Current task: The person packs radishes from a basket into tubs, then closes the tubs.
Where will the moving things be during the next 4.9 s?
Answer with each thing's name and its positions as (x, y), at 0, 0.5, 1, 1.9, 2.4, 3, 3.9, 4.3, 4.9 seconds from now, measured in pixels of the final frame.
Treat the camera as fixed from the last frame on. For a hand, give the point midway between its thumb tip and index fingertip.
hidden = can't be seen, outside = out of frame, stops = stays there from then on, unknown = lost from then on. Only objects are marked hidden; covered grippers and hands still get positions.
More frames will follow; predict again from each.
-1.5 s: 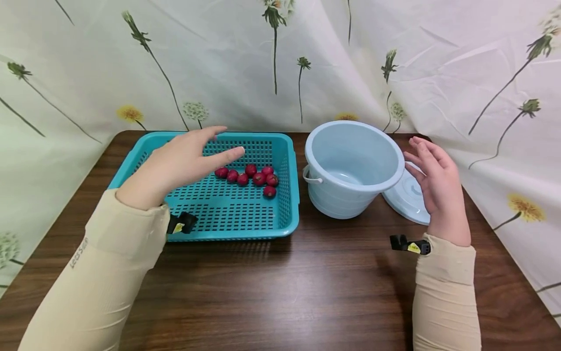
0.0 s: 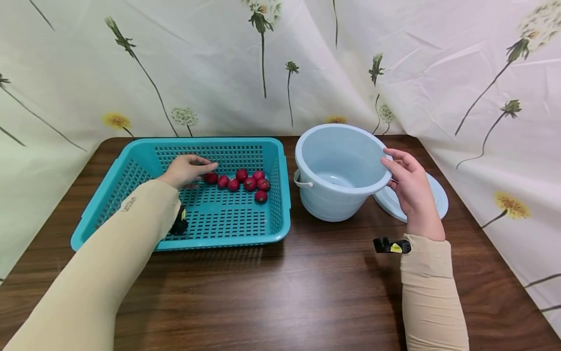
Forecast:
red radish: (210, 177) (209, 179) (210, 182) (223, 158) (243, 149) (275, 145) (306, 149) (312, 150) (317, 152)
left hand: (204, 164) (199, 173) (199, 177) (213, 155) (232, 146) (263, 143) (293, 147) (300, 149) (307, 150)

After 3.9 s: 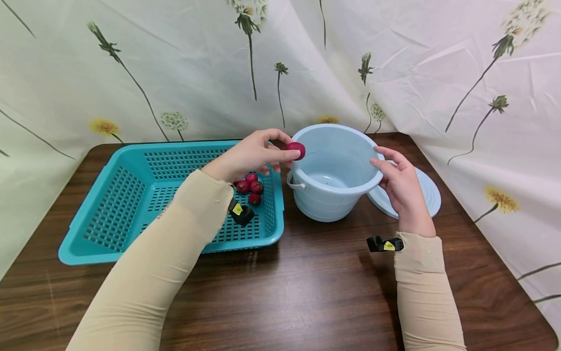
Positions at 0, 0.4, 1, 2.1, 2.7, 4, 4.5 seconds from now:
red radish: (295, 151) (302, 152) (307, 154) hidden hidden hidden hidden
left hand: (284, 149) (291, 151) (298, 152) (298, 151) (270, 150) (218, 160) (214, 171)

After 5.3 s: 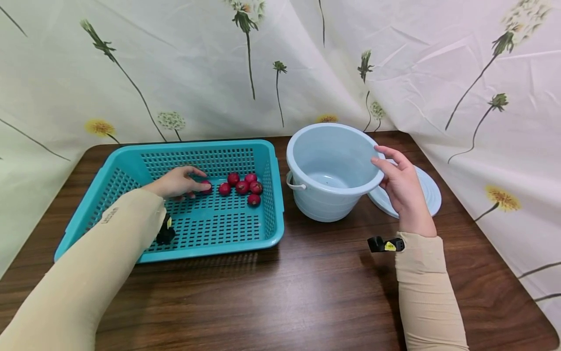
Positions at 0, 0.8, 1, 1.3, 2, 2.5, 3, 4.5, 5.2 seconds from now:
red radish: (206, 187) (205, 189) (205, 188) (210, 182) (227, 172) (246, 158) (266, 150) (305, 151) (308, 151)
left hand: (199, 181) (197, 191) (198, 190) (203, 183) (220, 172) (238, 161) (258, 153) (297, 152) (298, 153)

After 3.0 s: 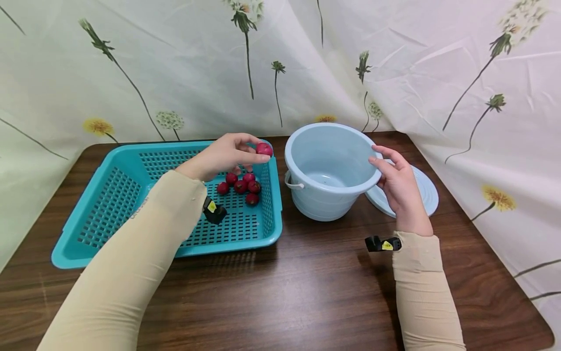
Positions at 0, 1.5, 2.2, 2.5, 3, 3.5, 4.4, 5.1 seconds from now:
red radish: (264, 150) (303, 151) (306, 151) (306, 151) hidden hidden hidden hidden
left hand: (256, 153) (296, 152) (296, 153) (296, 152) (297, 154) (289, 150) (243, 153) (223, 162)

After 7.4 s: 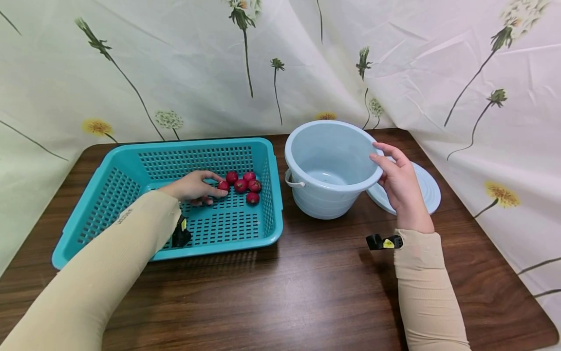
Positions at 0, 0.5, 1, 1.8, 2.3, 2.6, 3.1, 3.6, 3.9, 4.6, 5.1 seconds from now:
red radish: (223, 186) (224, 181) (227, 170) (238, 161) (250, 158) (253, 157) (265, 149) (280, 144) (285, 146) (299, 148) (301, 149)
left hand: (215, 187) (216, 181) (219, 169) (230, 162) (240, 159) (245, 157) (257, 149) (271, 145) (277, 147) (289, 149) (291, 151)

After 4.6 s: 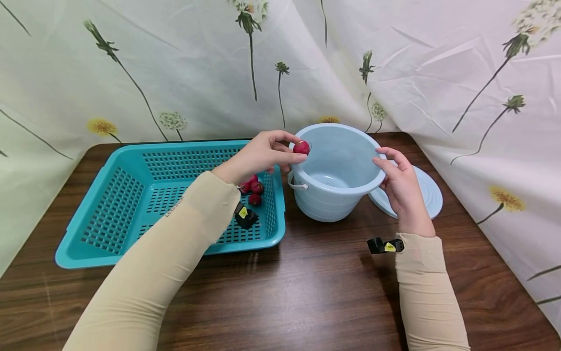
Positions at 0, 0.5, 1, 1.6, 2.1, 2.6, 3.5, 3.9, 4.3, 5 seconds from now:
left hand: (292, 149) (293, 151) (294, 152) (289, 151) (267, 150) (243, 155) (233, 159) (232, 163) (232, 167) (227, 174)

